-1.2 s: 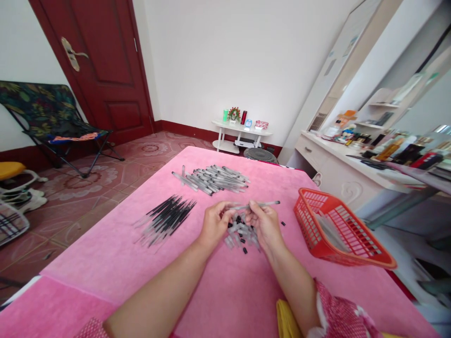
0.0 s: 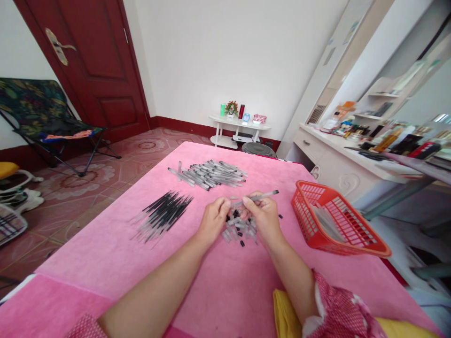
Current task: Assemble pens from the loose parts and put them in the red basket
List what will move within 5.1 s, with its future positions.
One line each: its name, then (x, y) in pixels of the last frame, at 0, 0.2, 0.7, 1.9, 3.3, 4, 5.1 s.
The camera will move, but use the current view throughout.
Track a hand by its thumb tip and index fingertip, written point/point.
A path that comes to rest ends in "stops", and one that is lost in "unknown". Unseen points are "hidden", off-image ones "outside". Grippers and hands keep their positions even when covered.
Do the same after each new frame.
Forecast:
translucent grey pen with black end: (254, 198) (252, 199) (253, 198) (273, 186) (245, 209) (243, 210) (240, 209)
right hand: (244, 198)/(244, 202) (242, 200)/(243, 203) (247, 196)/(247, 201) (264, 186)/(267, 195) (248, 220)/(249, 220) (248, 221)/(249, 220) (249, 219)/(248, 216)

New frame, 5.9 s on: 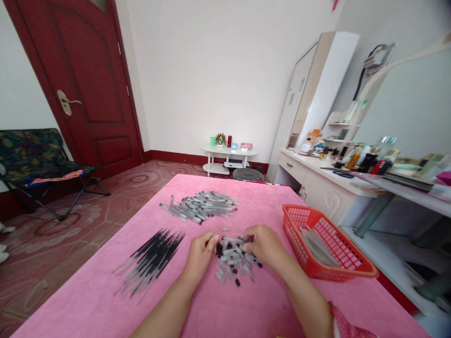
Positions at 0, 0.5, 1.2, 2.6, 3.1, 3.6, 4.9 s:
translucent grey pen with black end: (235, 239) (239, 239) (233, 242) (275, 212) hidden hidden hidden
left hand: (218, 236)/(217, 249) (230, 250)/(231, 245) (219, 240)/(222, 241) (170, 262)/(168, 262) (218, 244)/(220, 244) (215, 242)/(218, 241) (213, 242)/(217, 243)
right hand: (246, 248)/(245, 243) (246, 245)/(245, 242) (243, 249)/(243, 247) (270, 216)/(262, 209) unknown

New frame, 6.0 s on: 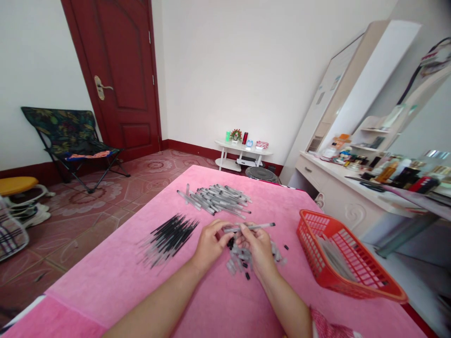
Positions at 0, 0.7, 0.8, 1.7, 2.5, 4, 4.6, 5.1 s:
left hand: (233, 233)/(235, 228) (231, 227)/(229, 242) (230, 226)/(228, 242) (230, 226)/(223, 243) (236, 235)/(233, 241) (231, 232)/(224, 248) (226, 223)/(228, 218) (226, 229)/(226, 230)
right hand: (241, 225)/(240, 228) (239, 231)/(238, 234) (237, 234)/(234, 237) (240, 232)/(238, 233) (243, 228)/(243, 231) (240, 235)/(239, 237) (249, 236)/(253, 246) (251, 235)/(253, 245)

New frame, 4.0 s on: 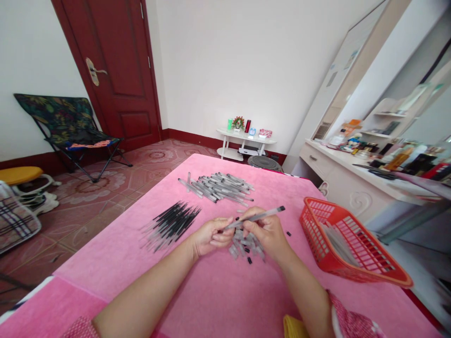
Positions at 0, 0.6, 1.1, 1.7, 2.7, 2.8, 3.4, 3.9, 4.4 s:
translucent grey pen with black end: (254, 218) (247, 216) (246, 218) (245, 220) (245, 220) (244, 221) (250, 217) (251, 214) (245, 220)
left hand: (234, 218)/(226, 233) (229, 209)/(231, 205) (228, 215)/(228, 217) (228, 212)/(225, 223) (229, 215)/(224, 226) (225, 212)/(222, 228) (220, 207)/(217, 223) (228, 222)/(230, 218) (229, 218)/(230, 216)
right hand: (243, 221)/(242, 223) (252, 222)/(257, 232) (255, 222)/(256, 231) (253, 225)/(252, 230) (252, 225)/(248, 227) (252, 225)/(247, 226) (256, 221)/(253, 219) (256, 219)/(253, 216) (253, 225)/(250, 224)

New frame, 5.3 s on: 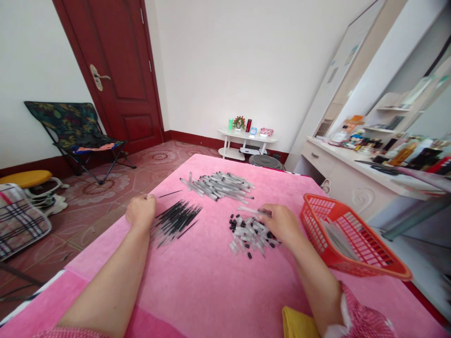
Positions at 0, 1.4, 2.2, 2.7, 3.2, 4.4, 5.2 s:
translucent grey pen with black end: (255, 211) (253, 210) (235, 217) (226, 216) (222, 213) (298, 201) hidden
left hand: (151, 198)/(152, 199) (238, 217)/(236, 230) (231, 208)/(240, 210) (226, 205)/(226, 209) (217, 200)/(219, 205) (229, 212)/(237, 221) (227, 208)/(231, 218)
right hand: (260, 216)/(258, 214) (249, 207)/(249, 209) (234, 218)/(234, 228) (225, 226)/(230, 239) (228, 228)/(229, 233) (306, 203)/(303, 198) (244, 200)/(240, 197)

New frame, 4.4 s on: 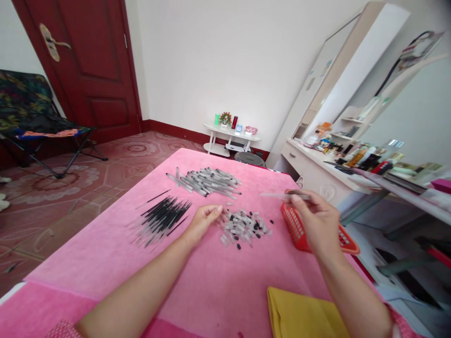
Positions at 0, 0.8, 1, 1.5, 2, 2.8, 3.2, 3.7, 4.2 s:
translucent grey pen with black end: hidden hidden hidden (229, 205) (232, 207) (219, 206) stops
left hand: (222, 207)/(229, 215) (219, 204)/(222, 213) (219, 204)/(222, 213) (218, 203)/(225, 199) (218, 206)/(222, 204) (216, 204)/(218, 204) stops
right hand: (292, 198)/(289, 194) (233, 195)/(229, 193) (226, 195)/(225, 193) (223, 214)/(223, 212) (231, 208)/(232, 210) (238, 211)/(236, 223) (234, 214)/(234, 224) stops

